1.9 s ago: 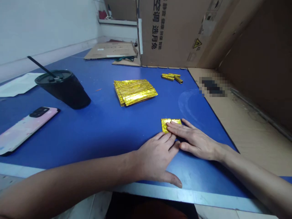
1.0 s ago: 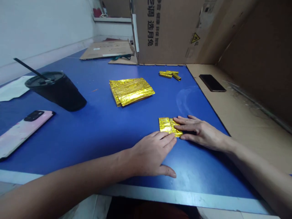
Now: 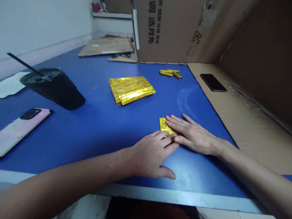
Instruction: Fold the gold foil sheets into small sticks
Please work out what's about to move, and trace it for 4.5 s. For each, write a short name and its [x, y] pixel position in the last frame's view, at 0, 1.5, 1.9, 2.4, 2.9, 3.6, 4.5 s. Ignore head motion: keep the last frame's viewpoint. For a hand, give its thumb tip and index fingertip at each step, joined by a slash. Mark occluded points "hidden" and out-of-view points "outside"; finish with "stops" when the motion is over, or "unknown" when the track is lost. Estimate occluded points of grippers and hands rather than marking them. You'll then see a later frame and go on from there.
left hand: [178, 181]/[181, 144] [167, 135]/[171, 135] [168, 135]/[170, 135] [171, 137]/[170, 135] [171, 150]/[167, 141] [170, 155]/[170, 134] [168, 149]/[168, 137]
right hand: [173, 139]/[165, 121] [181, 136]/[175, 138] [179, 135]/[175, 137] [180, 134]/[176, 135] [180, 145]/[176, 141] [183, 133]/[174, 132] [179, 127]/[172, 120]

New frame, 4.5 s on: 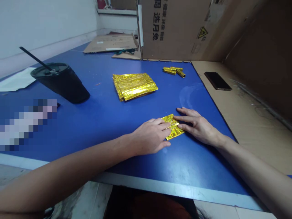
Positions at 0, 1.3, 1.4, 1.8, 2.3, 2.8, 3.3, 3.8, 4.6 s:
small folded gold foil sheet: [172, 126] [169, 125] [170, 125] [169, 125] [170, 127] [169, 126] [169, 125] [167, 122] [168, 122]
left hand: [169, 144]/[169, 133] [167, 133]/[171, 123] [166, 133]/[167, 125] [168, 135]/[168, 122] [173, 133]/[176, 118] [171, 132]/[172, 114] [170, 131]/[171, 112] [166, 131]/[172, 110] [165, 133]/[169, 129]
right hand: [180, 124]/[174, 117] [175, 138]/[174, 126] [173, 140]/[172, 125] [170, 147]/[173, 126] [170, 148]/[172, 126] [170, 148]/[172, 126] [169, 147]/[173, 128] [171, 143]/[172, 133] [182, 129]/[174, 128]

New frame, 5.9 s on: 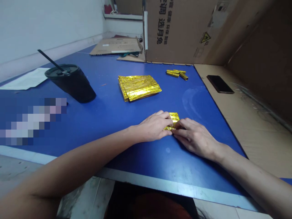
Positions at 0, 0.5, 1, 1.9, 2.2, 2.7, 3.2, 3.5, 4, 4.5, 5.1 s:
left hand: [172, 132]/[172, 128] [171, 133]/[171, 128] [171, 133]/[171, 128] [171, 132]/[172, 128] [171, 131]/[171, 129] [171, 133]/[169, 129] [169, 129]/[169, 129] [169, 132]/[168, 129] [168, 129]/[167, 129] [166, 129]/[170, 128] [166, 128]/[167, 130]
right hand: [176, 135]/[172, 136] [185, 122]/[182, 122] [192, 118]/[186, 118] [181, 129]/[175, 130] [181, 129]/[171, 129] [180, 127]/[172, 128] [178, 129]/[172, 130] [179, 128]/[172, 128] [176, 131]/[171, 129] [177, 128]/[171, 130] [176, 128]/[173, 130]

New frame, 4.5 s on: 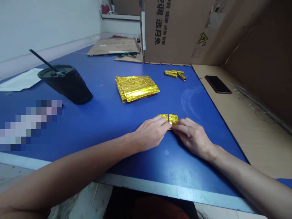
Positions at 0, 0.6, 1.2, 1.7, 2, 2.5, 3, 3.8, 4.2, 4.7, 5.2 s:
right hand: [176, 130]/[170, 131] [175, 129]/[172, 131] [175, 127]/[173, 129] [180, 130]/[174, 132] [180, 131]/[173, 132] [177, 126]/[173, 129] [177, 126]/[174, 130] [176, 136]/[171, 125] [176, 134]/[171, 124] [177, 130]/[172, 130] [176, 128]/[172, 132]

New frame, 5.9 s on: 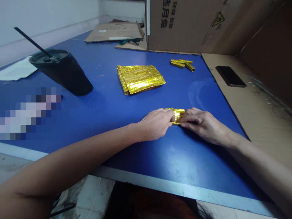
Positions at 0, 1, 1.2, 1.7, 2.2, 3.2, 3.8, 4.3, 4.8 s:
left hand: [170, 123]/[172, 122] [170, 121]/[172, 123] [170, 120]/[172, 122] [170, 121]/[171, 123] [170, 120]/[171, 121] [170, 120]/[170, 121] [170, 121]/[170, 121] [170, 121]/[170, 121] [169, 130]/[176, 118]
right hand: [181, 124]/[177, 126] [181, 123]/[178, 127] [181, 123]/[178, 124] [181, 122]/[180, 127] [182, 122]/[179, 124] [182, 122]/[181, 125] [183, 123]/[186, 124] [185, 123]/[188, 125] [183, 120]/[186, 123]

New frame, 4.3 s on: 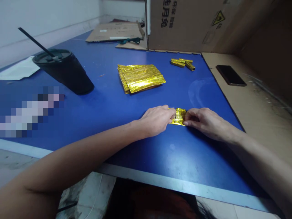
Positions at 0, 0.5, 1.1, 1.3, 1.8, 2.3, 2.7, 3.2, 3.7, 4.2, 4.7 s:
small folded gold foil sheet: [177, 116] [173, 119] [174, 119] [172, 119] [172, 120] [173, 120] [172, 118] [172, 118] [171, 118] [172, 119] [173, 119]
left hand: [170, 119]/[171, 120] [169, 128]/[176, 117] [171, 129]/[180, 123] [172, 131]/[182, 123] [174, 134]/[179, 124] [182, 155]/[182, 125] [185, 159]/[182, 124] [185, 162]/[182, 125] [184, 161]/[182, 127] [182, 162]/[177, 138] [179, 161]/[175, 142]
right hand: [185, 121]/[188, 123] [183, 119]/[186, 122] [182, 119]/[186, 121] [181, 117]/[187, 120] [188, 122]/[183, 124] [186, 121]/[183, 118] [183, 115]/[180, 112] [185, 116]/[181, 114] [187, 122]/[178, 116] [186, 124]/[177, 120] [187, 125]/[181, 120]

